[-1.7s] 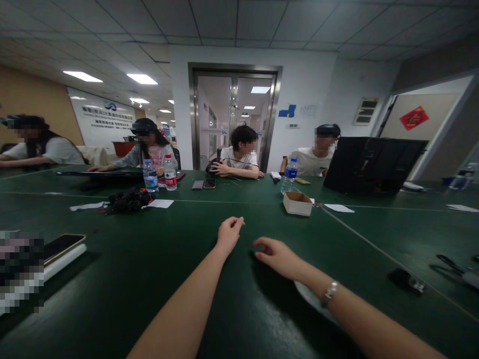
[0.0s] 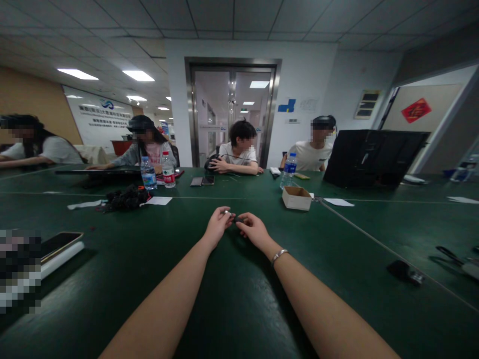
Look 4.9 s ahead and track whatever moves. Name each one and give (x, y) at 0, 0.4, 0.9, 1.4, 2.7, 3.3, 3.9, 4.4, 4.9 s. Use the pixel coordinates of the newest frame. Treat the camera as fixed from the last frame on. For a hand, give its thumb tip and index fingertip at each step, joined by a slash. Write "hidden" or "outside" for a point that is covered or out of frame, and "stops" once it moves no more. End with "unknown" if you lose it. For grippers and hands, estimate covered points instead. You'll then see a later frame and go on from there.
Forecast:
left hand: (231, 212)/(230, 211) (237, 217)/(235, 216) (238, 216)/(234, 218) (237, 219)/(235, 216) (236, 217)/(234, 213) (237, 219)/(235, 216) (234, 211)/(231, 222) (233, 211)/(230, 222) (236, 218)/(234, 215)
right hand: (237, 224)/(238, 220) (238, 223)/(239, 219) (239, 225)/(239, 217) (239, 219)/(241, 214) (240, 214)/(241, 219) (243, 213)/(242, 218) (240, 221)/(242, 215) (238, 222)/(240, 216) (241, 213)/(242, 220)

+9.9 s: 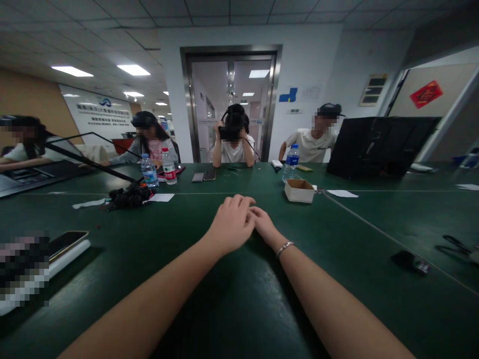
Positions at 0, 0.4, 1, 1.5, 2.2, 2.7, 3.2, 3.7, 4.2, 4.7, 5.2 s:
left hand: (252, 217)/(255, 207) (239, 212)/(242, 214) (240, 212)/(236, 210) (238, 214)/(236, 210) (234, 209)/(234, 212) (237, 212)/(236, 216) (231, 209)/(231, 223) (233, 211)/(232, 220) (233, 212)/(234, 211) (233, 213)/(235, 214) (227, 208)/(229, 202)
right hand: (242, 209)/(244, 213) (244, 210)/(245, 210) (244, 209)/(245, 211) (244, 208)/(244, 211) (242, 218)/(243, 211) (242, 219)/(242, 211) stops

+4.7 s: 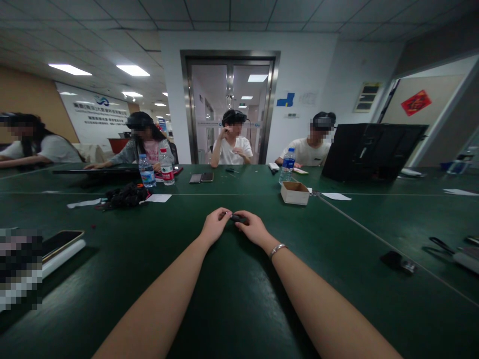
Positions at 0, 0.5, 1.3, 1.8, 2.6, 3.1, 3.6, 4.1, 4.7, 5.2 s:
slim black USB stick: (239, 218) (236, 216) hidden hidden hidden hidden hidden (84, 252) stops
wide black USB card reader: (398, 262) (398, 262) (398, 262) (392, 256) (278, 230) (240, 228) (240, 227) (250, 223) (249, 218) (245, 219)
left hand: (230, 213)/(232, 215) (224, 209)/(226, 203) (186, 209)/(192, 217) (103, 245)/(102, 247) (105, 246)/(97, 251) (101, 249)/(101, 246) (108, 240)/(117, 230) (256, 233)/(253, 219) (243, 219)/(242, 217) (236, 214)/(233, 209)
right hand: (237, 224)/(233, 216) (237, 223)/(234, 215) (250, 232)/(247, 221) (375, 247)/(384, 242) (275, 230)/(277, 231) (236, 230)/(238, 227) (235, 229)/(237, 227) (249, 210)/(249, 215) (251, 208)/(252, 212) (242, 225)/(241, 220)

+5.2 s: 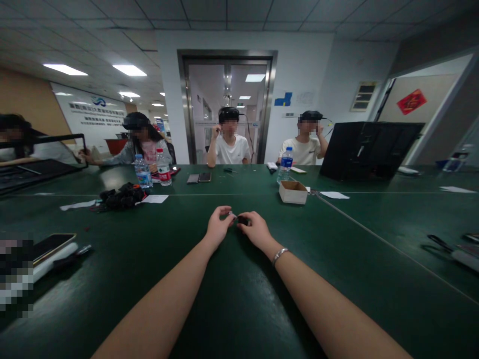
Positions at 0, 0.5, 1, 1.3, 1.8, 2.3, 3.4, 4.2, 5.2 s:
left hand: (234, 215)/(231, 210) (238, 217)/(235, 213) (237, 216)/(235, 215) (237, 215)/(235, 216) (238, 214)/(236, 219) (235, 211)/(232, 220) (237, 216)/(236, 217) (236, 218)/(237, 213) (233, 211)/(232, 216)

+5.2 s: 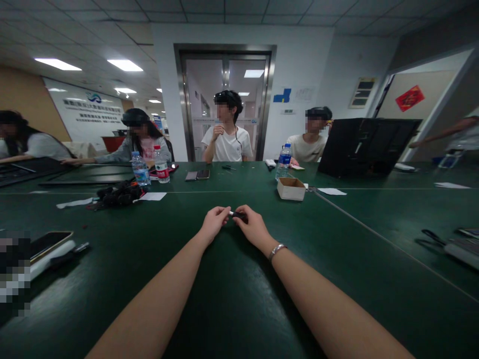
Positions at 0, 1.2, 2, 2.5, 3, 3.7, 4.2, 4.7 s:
left hand: (231, 207)/(230, 212) (233, 211)/(229, 212) (231, 213)/(231, 217) (235, 217)/(232, 213) (232, 212)/(230, 215) stops

